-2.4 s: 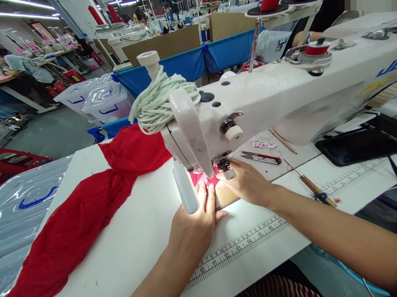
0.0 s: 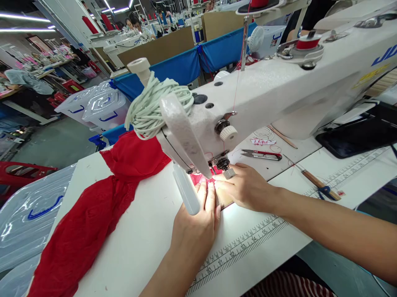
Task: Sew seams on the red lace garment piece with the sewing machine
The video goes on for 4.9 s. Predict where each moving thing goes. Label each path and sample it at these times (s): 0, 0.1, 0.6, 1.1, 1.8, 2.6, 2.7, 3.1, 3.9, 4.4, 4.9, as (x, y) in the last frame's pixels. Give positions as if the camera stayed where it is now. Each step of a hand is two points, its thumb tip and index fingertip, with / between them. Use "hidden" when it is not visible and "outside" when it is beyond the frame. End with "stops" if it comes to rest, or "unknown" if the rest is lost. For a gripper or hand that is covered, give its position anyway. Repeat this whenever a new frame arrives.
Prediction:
red lace garment piece: (202, 177) (202, 177) (202, 176) (201, 177) (199, 177) (197, 176) (196, 176) (198, 178) (181, 185) (170, 238) (190, 215)
left hand: (213, 204)/(213, 183) (214, 203)/(213, 185) (212, 202)/(212, 182) (217, 205)/(209, 183) (216, 203)/(210, 178) (216, 202)/(209, 176) (214, 201)/(208, 175) (205, 193)/(201, 174) (211, 226)/(195, 226) (161, 243)/(150, 268) (171, 217)/(177, 197)
right hand: (228, 183)/(225, 192) (228, 183)/(226, 192) (227, 180)/(224, 188) (229, 181)/(224, 188) (228, 182)/(222, 187) (228, 183)/(221, 187) (228, 183)/(222, 188) (231, 181)/(218, 184) (230, 177)/(220, 183) (219, 202)/(211, 210) (214, 224)/(226, 233)

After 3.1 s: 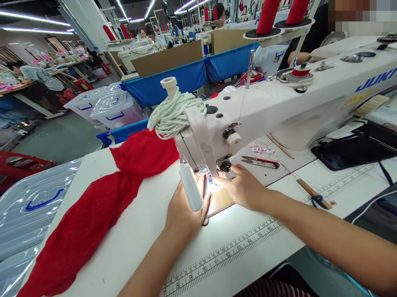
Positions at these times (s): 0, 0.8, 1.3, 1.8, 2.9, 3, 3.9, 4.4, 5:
red lace garment piece: (200, 179) (184, 185) (170, 233) (192, 211) (200, 202) (200, 203) (200, 202) (200, 203) (199, 205)
left hand: (205, 194)/(203, 176) (210, 225)/(194, 225) (162, 237)/(151, 260) (174, 212)/(180, 194) (201, 203)/(189, 184) (200, 201)/(187, 182) (207, 200)/(194, 182) (208, 200)/(197, 182) (209, 198)/(206, 192)
right hand: (230, 184)/(218, 187) (230, 180)/(220, 186) (219, 202)/(211, 209) (214, 219)/(224, 231) (220, 201)/(224, 194) (219, 198)/(223, 194) (221, 196)/(225, 193) (222, 197)/(226, 194) (226, 201)/(222, 200)

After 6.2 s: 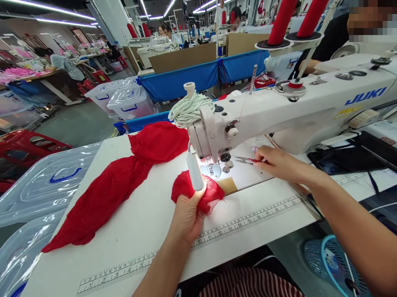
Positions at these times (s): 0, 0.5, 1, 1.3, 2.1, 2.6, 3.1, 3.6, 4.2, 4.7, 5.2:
red lace garment piece: (197, 191) (198, 190) (199, 189) (199, 189) (199, 187) (193, 188) (194, 189) (196, 203) (197, 229) (201, 219) (204, 217)
red-handled thread snips: (253, 162) (228, 180) (223, 181) (225, 177) (235, 184) (233, 179) (229, 182) (241, 169) (241, 166) stops
left hand: (212, 186)/(206, 192) (210, 182)/(209, 181) (210, 183)/(211, 182) (211, 184)/(208, 192) (210, 181)/(208, 178) (206, 186)/(199, 174) (209, 188)/(203, 176) (207, 198)/(206, 191) (200, 222)/(183, 200) (195, 192)/(194, 199) (197, 186)/(196, 192)
right hand: (256, 163)/(259, 165) (229, 183)/(225, 179) (226, 181)/(224, 182) (227, 177)/(225, 179) (225, 189)/(236, 191) (226, 183)/(224, 180) (222, 182)/(222, 186) (240, 170)/(237, 162) (205, 188)/(208, 195) (214, 185)/(212, 184) (216, 184)/(214, 184)

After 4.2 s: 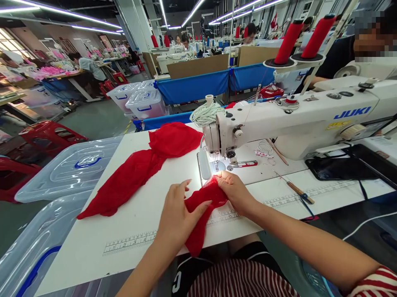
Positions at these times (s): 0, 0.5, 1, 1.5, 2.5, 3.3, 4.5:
red lace garment piece: (203, 208) (207, 201) (209, 200) (210, 200) (206, 205) (206, 206) (211, 208)
red-handled thread snips: (244, 164) (244, 164) (244, 164) (244, 164) (244, 164) (244, 164) (247, 173)
left hand: (207, 202)/(193, 185) (204, 179)/(202, 186) (206, 175)/(204, 180) (208, 183)/(208, 189) (215, 183)/(215, 188) (217, 185)/(218, 188) (220, 185)/(223, 190)
right hand: (212, 177)/(213, 184) (219, 175)/(217, 175) (221, 174)/(219, 176) (221, 174)/(220, 174) (222, 179)/(216, 181) (221, 180)/(218, 186) (249, 169)/(250, 175)

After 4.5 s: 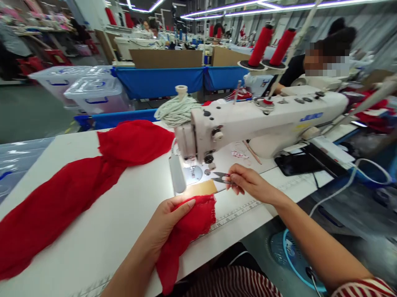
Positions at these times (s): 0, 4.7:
red lace garment piece: (188, 231) (104, 221)
red-handled thread snips: (227, 179) (241, 162)
left hand: (198, 199)/(201, 203) (104, 187)/(102, 187)
right hand: (229, 175)/(230, 181) (167, 227)/(169, 220)

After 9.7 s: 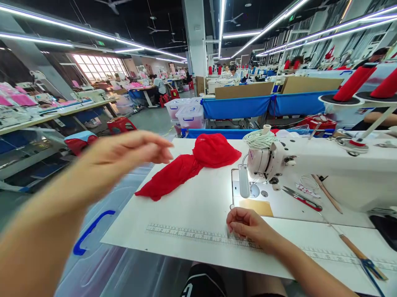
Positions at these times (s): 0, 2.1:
left hand: (163, 160)/(163, 160) (239, 190)/(235, 200)
right hand: (229, 225)/(229, 225) (251, 207)/(248, 201)

